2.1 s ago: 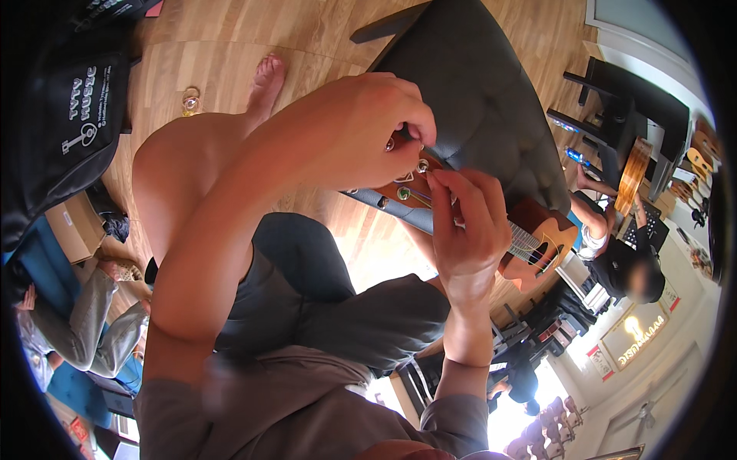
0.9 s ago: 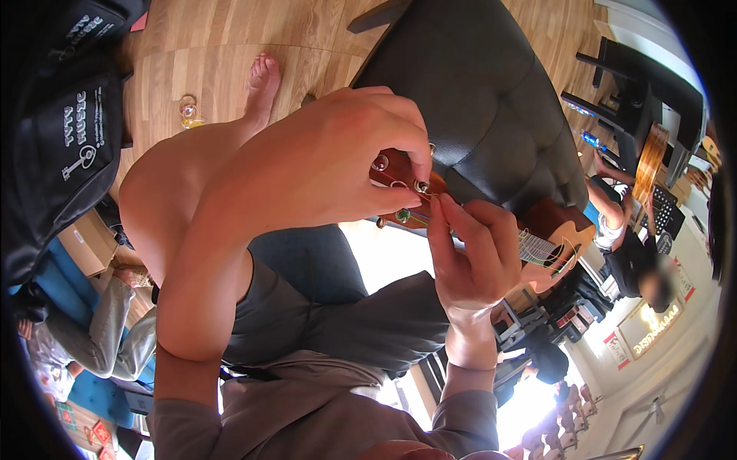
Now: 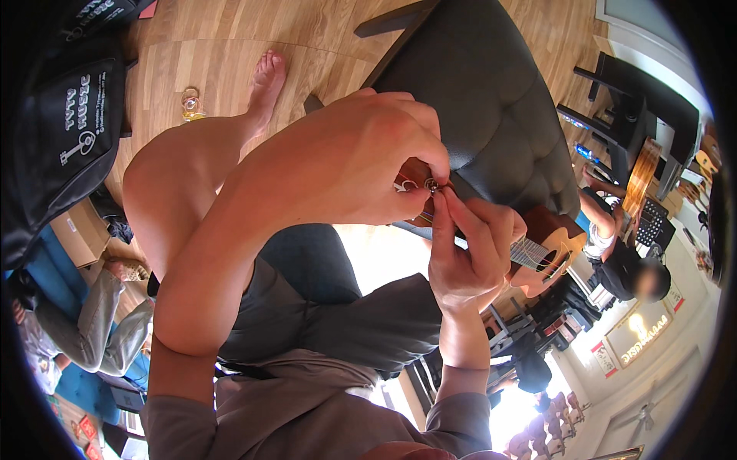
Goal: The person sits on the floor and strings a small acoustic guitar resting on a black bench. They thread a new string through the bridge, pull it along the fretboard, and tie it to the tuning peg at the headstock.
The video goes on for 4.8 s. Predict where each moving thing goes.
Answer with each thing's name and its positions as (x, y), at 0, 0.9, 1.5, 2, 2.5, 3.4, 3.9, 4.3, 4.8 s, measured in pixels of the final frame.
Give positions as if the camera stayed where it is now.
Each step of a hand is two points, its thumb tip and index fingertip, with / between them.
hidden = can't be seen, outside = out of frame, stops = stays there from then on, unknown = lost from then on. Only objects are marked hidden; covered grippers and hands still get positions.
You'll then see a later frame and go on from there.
thin yellow ukulele string: (439, 189) (438, 180) (435, 180) (414, 185) (416, 200) (428, 209) (438, 182) (435, 170) (432, 166)
left hand: (414, 188)/(427, 172) (420, 175)/(414, 168) (418, 173)/(414, 166) (416, 169)/(418, 167) (412, 184)/(409, 180) (410, 188)/(407, 185) (410, 187)/(407, 184) (408, 182)/(404, 174) (422, 187)/(417, 166)
right hand: (435, 201)/(448, 191) (441, 190)/(451, 187) (447, 186)/(450, 183) (416, 212)/(413, 203) (404, 229)/(406, 233) (434, 228)/(442, 235) (448, 171)/(447, 180) (445, 162)/(436, 169) (448, 161)/(439, 167)

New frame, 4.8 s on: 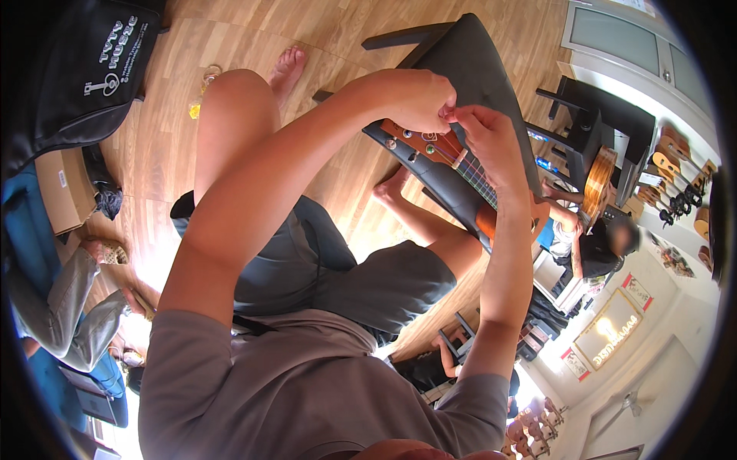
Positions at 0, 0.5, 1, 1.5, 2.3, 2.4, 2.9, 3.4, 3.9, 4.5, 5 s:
thin yellow ukulele string: (448, 116) (451, 119) (452, 121) (452, 121) (453, 123) (453, 123) (455, 116) (450, 117) (439, 122) (437, 126) (437, 128)
left hand: (444, 125)/(438, 117) (446, 124)/(437, 118) (447, 124)/(440, 117) (447, 123)/(440, 118) (447, 122)/(439, 115) (448, 122)/(440, 116) (442, 119)/(435, 113) (442, 121)/(433, 112) (434, 122)/(423, 113) (435, 133)/(426, 123) (434, 131)/(432, 125)
right hand: (459, 112)/(450, 120) (465, 123)/(458, 120) (461, 122)/(458, 118) (457, 122)/(456, 120) (461, 131)/(460, 135) (460, 132)/(460, 135) (462, 118)/(463, 132) (454, 120)/(449, 121) (445, 130)/(444, 126) stops

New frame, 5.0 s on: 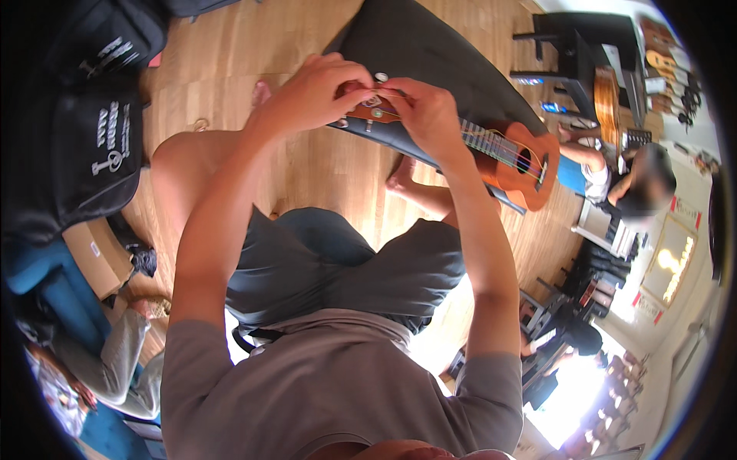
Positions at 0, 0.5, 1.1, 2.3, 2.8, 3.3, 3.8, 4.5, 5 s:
thin yellow ukulele string: (375, 91) (372, 94) (374, 94) (375, 105) (392, 106) (398, 102) (401, 79) (402, 69) (403, 69)
left hand: (368, 93)/(367, 90) (350, 98)/(354, 91) (347, 105)/(357, 99) (356, 119)/(352, 113) (392, 124)/(380, 120) (399, 120)/(387, 108) (378, 82)/(372, 70) (377, 64)/(372, 63) (377, 68)/(372, 67)
right hand: (387, 90)/(386, 83) (385, 92)/(384, 87) (396, 97)/(397, 94) (398, 102)/(394, 100) (401, 112)/(390, 103) (409, 96)/(402, 98) (424, 90)/(422, 96) (429, 85)/(425, 90) (430, 84)/(430, 83)

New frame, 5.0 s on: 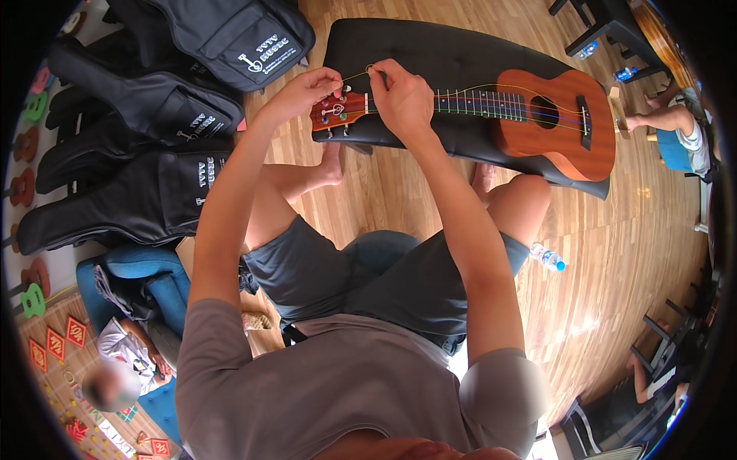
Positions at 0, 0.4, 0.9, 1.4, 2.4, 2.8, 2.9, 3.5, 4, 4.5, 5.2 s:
thin yellow ukulele string: (356, 75) (351, 79) (351, 91) (353, 95) (350, 72) (352, 68) (353, 70) (357, 71) (357, 77) (348, 73) (355, 74)
left hand: (339, 84)/(342, 85) (326, 95)/(328, 93) (325, 115)/(326, 110) (338, 110)/(340, 104) (342, 69)/(343, 68) (341, 65)/(345, 63) (343, 71)/(347, 65) (348, 81)/(350, 80) (340, 82)/(348, 83) (334, 76)/(342, 76) (345, 69)/(351, 73)
right hand: (375, 75)/(378, 74) (369, 73)/(373, 72) (364, 80)/(369, 73) (360, 101)/(361, 94) (356, 91)/(363, 94) (361, 84)/(365, 89) (363, 81)/(368, 86) (368, 81)/(368, 82) (372, 79)/(373, 83) (358, 86)/(369, 80) (357, 98)/(370, 92)

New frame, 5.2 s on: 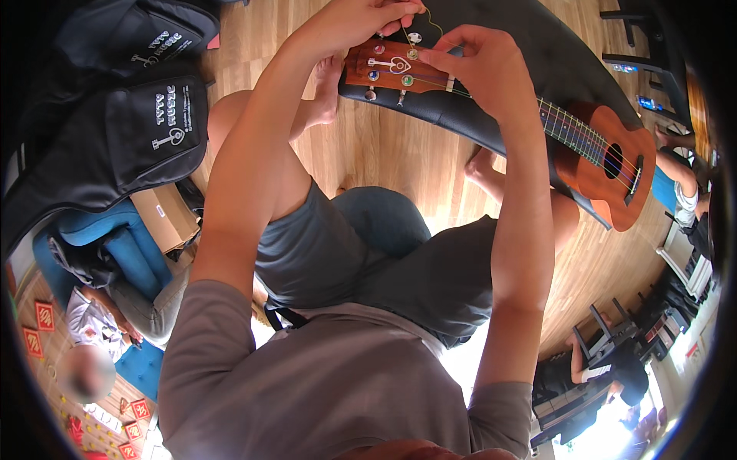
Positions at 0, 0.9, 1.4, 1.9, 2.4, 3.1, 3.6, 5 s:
thin yellow ukulele string: (431, 21) (432, 8) (422, 18) (416, 45) (408, 58) (415, 47) (443, 18) (416, 31)
left hand: (417, 8)/(421, 16) outside/(421, 9) (389, 21)/(401, 21) (385, 42)/(388, 39) (402, 55)/(402, 53) (389, 41)/(385, 33) (394, 22)/(400, 22) (396, 40)/(406, 31)
right hand: (427, 57)/(444, 53) (443, 26)/(448, 36) (444, 30)/(453, 36) (439, 58)/(437, 43) (409, 76)/(421, 62) (443, 42)/(445, 35) (483, 40)/(488, 13) (423, 37)/(427, 30)

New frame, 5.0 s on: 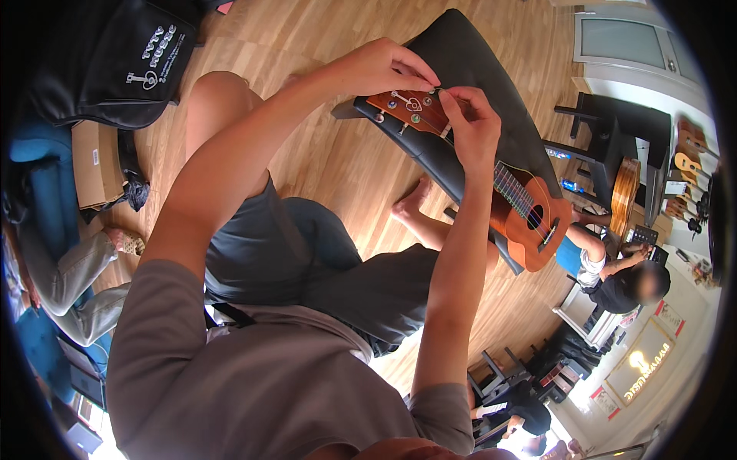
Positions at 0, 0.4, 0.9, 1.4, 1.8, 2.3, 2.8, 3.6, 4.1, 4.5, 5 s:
thin yellow ukulele string: (440, 89) (445, 87) (438, 98) (435, 100) (434, 99) (436, 100) (435, 97) (434, 92) (430, 101) (436, 101) (443, 102)
right hand: (443, 95)/(446, 91) (449, 93)/(450, 92) (445, 106)/(448, 105) (442, 110)/(446, 109) (441, 108)/(445, 107) (443, 107)/(448, 107) (441, 104)/(446, 105) (438, 96)/(443, 98) (436, 105)/(442, 104) (445, 104)/(450, 110) (457, 91)/(476, 113)

